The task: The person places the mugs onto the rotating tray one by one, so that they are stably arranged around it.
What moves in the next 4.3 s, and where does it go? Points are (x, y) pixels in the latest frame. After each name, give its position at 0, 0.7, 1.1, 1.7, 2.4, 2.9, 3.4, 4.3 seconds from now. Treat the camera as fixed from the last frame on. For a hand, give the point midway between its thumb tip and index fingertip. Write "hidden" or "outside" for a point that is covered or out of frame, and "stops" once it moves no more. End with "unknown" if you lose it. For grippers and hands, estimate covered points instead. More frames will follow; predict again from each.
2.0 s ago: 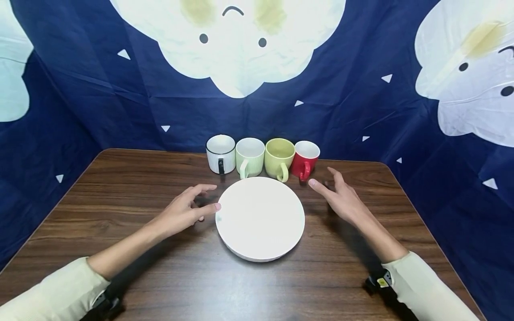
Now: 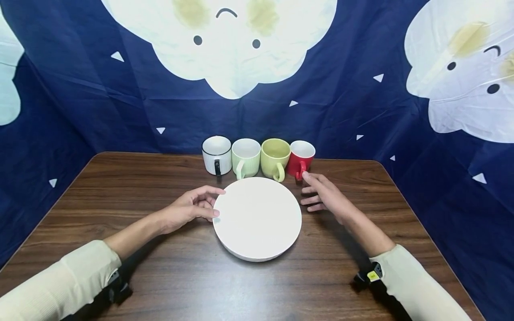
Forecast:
right hand: (299, 173) (296, 170) (296, 169) (294, 166) (299, 167) (305, 167) (309, 169) (316, 176)

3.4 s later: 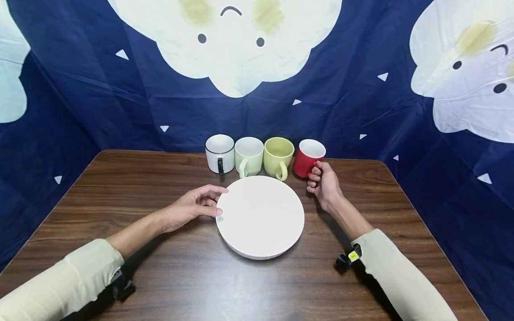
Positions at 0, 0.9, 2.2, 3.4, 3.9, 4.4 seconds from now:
red mug with white interior: (309, 158) (312, 162) (310, 171) (301, 178) (296, 183) (293, 184)
right hand: (312, 168) (319, 175) (321, 186) (314, 195) (310, 198) (306, 199)

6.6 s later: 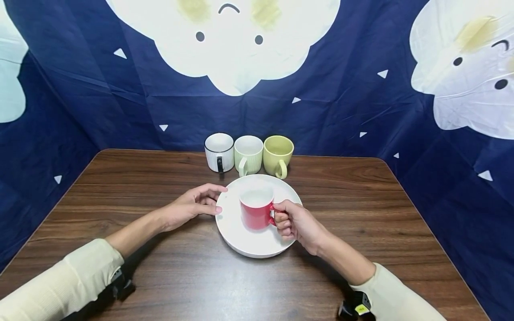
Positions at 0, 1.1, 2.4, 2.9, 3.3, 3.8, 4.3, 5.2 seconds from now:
red mug with white interior: (257, 205) (247, 213) (237, 219) (234, 223) (235, 224) (236, 223) (238, 225) (239, 226)
right hand: (274, 213) (262, 225) (249, 232) (245, 238) (246, 238) (249, 237) (247, 247) (247, 246)

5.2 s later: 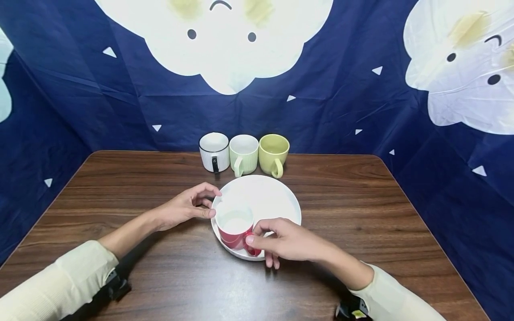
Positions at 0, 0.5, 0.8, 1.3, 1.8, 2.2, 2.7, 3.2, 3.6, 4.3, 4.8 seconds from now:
right hand: (244, 247) (263, 217) (269, 204) (276, 190) (280, 184) (280, 181) (281, 176) (278, 172) (271, 169) (273, 168) (284, 165)

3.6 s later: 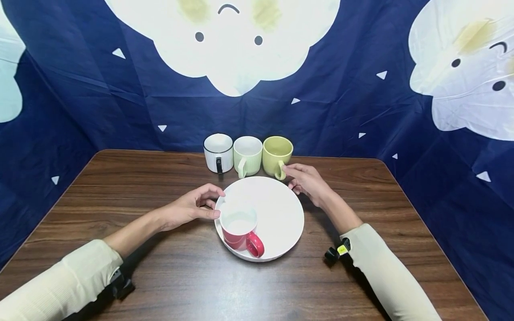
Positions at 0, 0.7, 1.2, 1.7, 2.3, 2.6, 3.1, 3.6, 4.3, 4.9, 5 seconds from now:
yellow-green mug: (277, 156) (278, 156) (281, 157) (284, 161) (289, 162) (291, 163) (296, 163) (300, 163) (297, 166) (293, 169) (293, 169)
right hand: (275, 170) (276, 170) (287, 167) (293, 172) (299, 174) (302, 175) (307, 176) (313, 177) (314, 182) (310, 185) (310, 186)

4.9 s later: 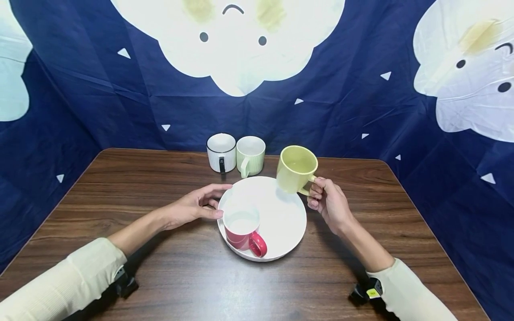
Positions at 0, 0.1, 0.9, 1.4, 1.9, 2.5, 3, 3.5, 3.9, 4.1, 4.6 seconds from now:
yellow-green mug: (296, 169) (296, 169) (291, 177) (289, 181) (284, 186) (277, 195) (273, 199) (276, 203) (277, 205) (278, 208) (280, 210)
right hand: (313, 185) (313, 186) (308, 193) (304, 198) (301, 203) (296, 209) (291, 213) (288, 225) (286, 232) (283, 237) (279, 244)

